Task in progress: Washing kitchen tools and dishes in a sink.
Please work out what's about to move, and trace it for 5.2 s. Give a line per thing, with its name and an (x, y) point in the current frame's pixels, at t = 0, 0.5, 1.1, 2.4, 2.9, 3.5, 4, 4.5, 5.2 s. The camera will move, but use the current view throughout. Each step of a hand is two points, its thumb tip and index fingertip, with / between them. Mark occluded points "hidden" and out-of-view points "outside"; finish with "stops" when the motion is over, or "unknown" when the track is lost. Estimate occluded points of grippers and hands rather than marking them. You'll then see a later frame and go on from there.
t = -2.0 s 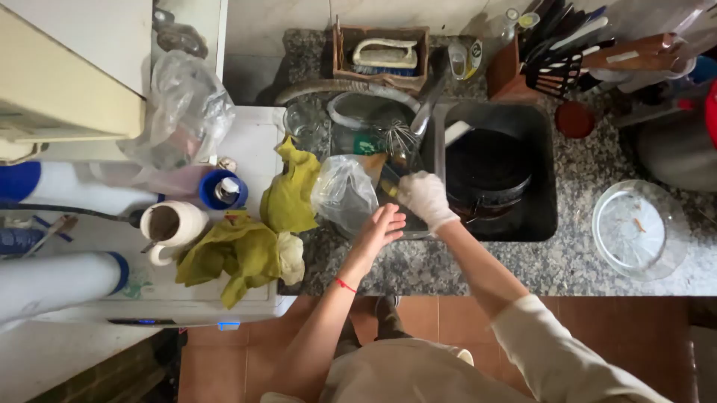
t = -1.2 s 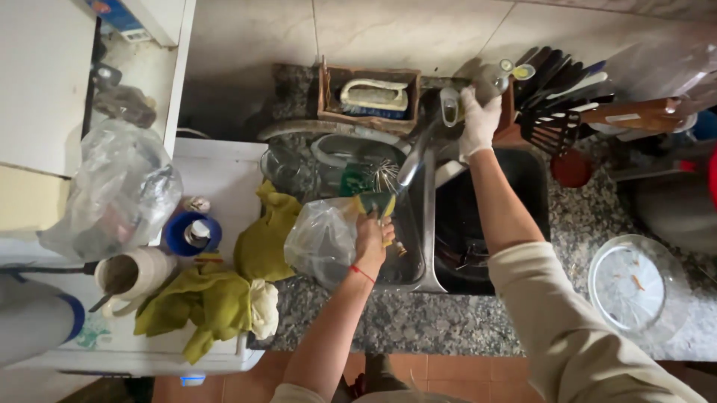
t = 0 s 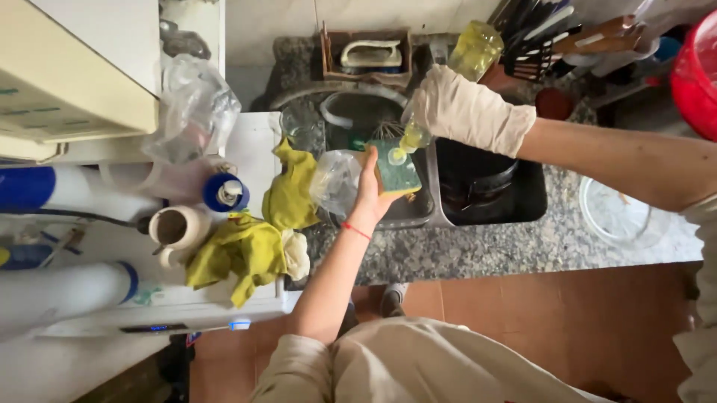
yellow and green sponge: (395, 169) (397, 162) (403, 164) (420, 140) (421, 128) (405, 162) (441, 171) (447, 134) (415, 132)
clear bottle of yellow dish soap: (454, 81) (474, 100) (483, 33) (493, 15) stops
wire balloon whisk: (388, 133) (388, 133) (388, 133) (388, 133) (388, 133) (393, 138) (401, 154) (389, 145) (386, 139)
small clear plastic bag: (337, 182) (337, 182) (337, 182) (337, 182) (349, 203) (418, 181) stops
left hand: (371, 149)/(397, 151) (372, 145)/(397, 145) (379, 147)/(402, 147) (408, 128)/(387, 112) (357, 189)/(357, 190) (378, 136)/(363, 127) (376, 133)/(382, 135) (379, 154)/(363, 147) (388, 168)/(367, 158)
right hand: (436, 115)/(436, 99) (471, 95)/(458, 89) (456, 52)/(472, 35) (426, 117)/(408, 113) (409, 126)/(412, 131) (412, 162)/(405, 153) (439, 165)/(426, 160) (435, 145)/(438, 121) (404, 132)/(404, 123)

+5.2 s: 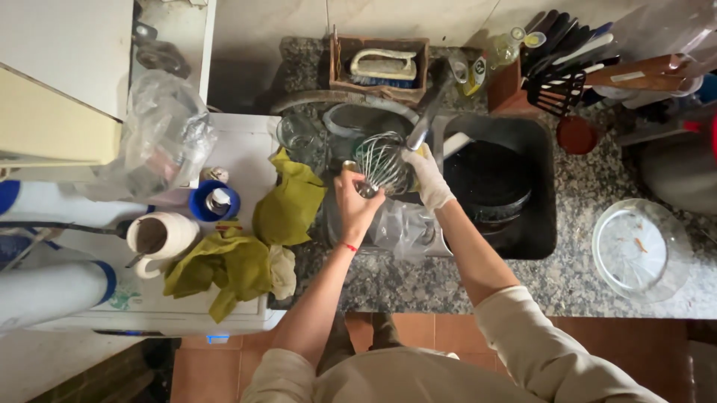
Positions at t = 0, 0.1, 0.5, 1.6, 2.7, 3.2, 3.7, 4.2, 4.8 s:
yellow and green sponge: (416, 153) (418, 157) (423, 148) (398, 151) (438, 147) (384, 176) (389, 160) (416, 160) (399, 148)
wire balloon whisk: (381, 163) (384, 171) (388, 171) (384, 174) (382, 175) (367, 169) (373, 167) (388, 174) (382, 175)
left hand: (382, 190)/(361, 178) (385, 200)/(358, 172) (389, 195)/(346, 161) (395, 190)/(397, 200) (379, 207)/(373, 209) (375, 195)/(370, 196) (378, 192)/(360, 169) (393, 206)/(351, 166) (388, 205)/(354, 173)
right hand: (403, 153)/(405, 143) (403, 159)/(406, 143) (408, 155)/(414, 139) (401, 153)/(399, 150) (423, 148)/(423, 141) (385, 189)/(386, 171) (394, 168)/(391, 153) (409, 168)/(411, 155) (400, 160)/(399, 147)

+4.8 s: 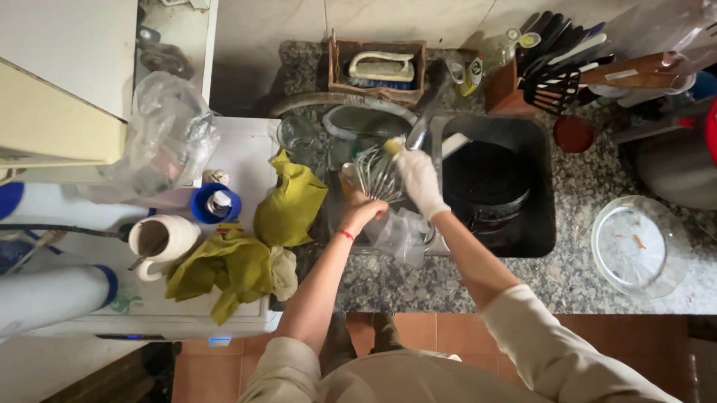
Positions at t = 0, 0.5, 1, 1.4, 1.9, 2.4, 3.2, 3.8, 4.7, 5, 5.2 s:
yellow and green sponge: (394, 148) (412, 162) (412, 164) (400, 156) (406, 150) (402, 143) (393, 167) (395, 178) (401, 151) (397, 155) (390, 165)
left hand: (384, 205)/(350, 174) (381, 206)/(353, 171) (374, 205)/(334, 173) (378, 201)/(361, 178) (368, 205)/(336, 166) (375, 200)/(342, 175) (368, 194)/(343, 172) (364, 190)/(346, 168) (361, 199)/(355, 189) (362, 194)/(343, 175) (367, 192)/(341, 172)
right hand: (396, 160)/(395, 147) (418, 143)/(406, 136) (413, 146)/(408, 136) (400, 156)/(396, 150) (403, 152)/(403, 138) (405, 151)/(404, 134) (386, 179)/(386, 165) (397, 181)/(398, 173) (409, 152)/(406, 142) (394, 161)/(386, 155) (393, 170)/(386, 161)

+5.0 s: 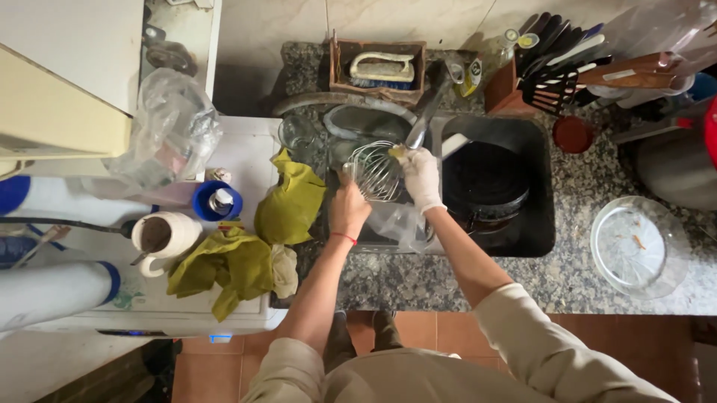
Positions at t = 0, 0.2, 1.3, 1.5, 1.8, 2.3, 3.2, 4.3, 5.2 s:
yellow and green sponge: (398, 154) (390, 164) (406, 146) (395, 145) (398, 141) (390, 167) (429, 148) (394, 188) (400, 159)
wire balloon whisk: (374, 171) (376, 172) (390, 177) (389, 181) (378, 169) (370, 162) (378, 166) (363, 163) (382, 177)
left hand: (362, 193)/(344, 175) (368, 192)/(342, 171) (374, 196)/(357, 167) (388, 213)/(384, 202) (367, 192)/(346, 167) (370, 186)/(349, 171) (371, 193)/(351, 164) (368, 189)/(366, 191) (375, 202)/(378, 204)
right hand: (395, 160)/(387, 155) (393, 169)/(387, 161) (412, 157)/(407, 141) (413, 157)/(400, 140) (406, 149)/(405, 140) (397, 180)/(391, 167) (421, 159)/(419, 142) (404, 192)/(399, 173) (403, 147)/(397, 140)

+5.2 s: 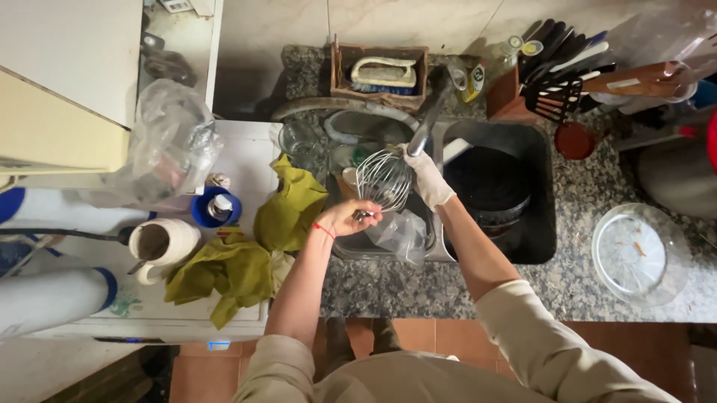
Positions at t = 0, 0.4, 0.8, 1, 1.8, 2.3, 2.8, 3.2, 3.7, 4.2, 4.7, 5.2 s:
yellow and green sponge: (400, 163) (399, 150) (394, 169) (401, 169) (392, 176) (396, 193) (407, 177) (388, 193) (389, 193) (400, 158) (407, 172) (404, 179)
wire balloon whisk: (382, 181) (386, 178) (382, 180) (384, 176) (376, 169) (370, 167) (362, 167) (365, 162) (367, 166) (371, 167) stops
left hand: (375, 206)/(378, 208) (383, 214)/(378, 208) (381, 213)/(373, 190) (375, 209)/(370, 208) (377, 200)/(375, 199) (374, 203)/(373, 208) (370, 197)/(369, 203) (375, 188)/(372, 193) (377, 192)/(372, 200) (380, 197)/(376, 203) (378, 194)/(372, 199) (382, 195)/(369, 194)
right hand: (403, 151)/(396, 144) (404, 146)/(397, 142) (396, 147)/(392, 156) (413, 143)/(405, 149) (400, 159)/(389, 154) (395, 177)/(388, 179) (418, 162)/(411, 158) (392, 197)/(392, 178) (393, 188)/(390, 175) (405, 164)/(405, 152) (407, 169)/(401, 160) (400, 162)/(396, 161)

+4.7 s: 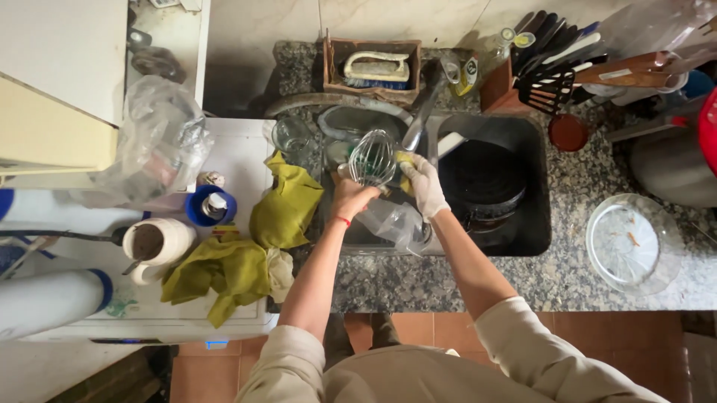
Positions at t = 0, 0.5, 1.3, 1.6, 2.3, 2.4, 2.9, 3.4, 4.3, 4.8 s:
yellow and green sponge: (404, 167) (402, 173) (392, 164) (393, 167) (391, 173) (390, 173) (394, 147) (402, 161) (391, 188) (386, 183)
wire balloon whisk: (372, 161) (373, 160) (382, 171) (380, 173) (383, 170) (382, 171) (367, 157) (369, 156) (369, 170) (392, 171)
left hand: (376, 189)/(371, 195) (380, 191)/(368, 190) (378, 202)/(379, 211) (379, 212)/(371, 192) (381, 203)/(371, 195) (379, 199)/(364, 185) (374, 180)/(376, 190) (374, 185)/(374, 193) (359, 193)/(354, 191) (374, 147)/(370, 147)
right hand: (405, 164)/(399, 154) (397, 156)/(394, 155) (407, 135)/(398, 127) (402, 145)/(395, 138) (409, 147)/(385, 157) (405, 151)/(387, 160) (395, 154)/(394, 149) (403, 155)/(398, 152) (405, 152)/(400, 153) (410, 148)/(408, 146)

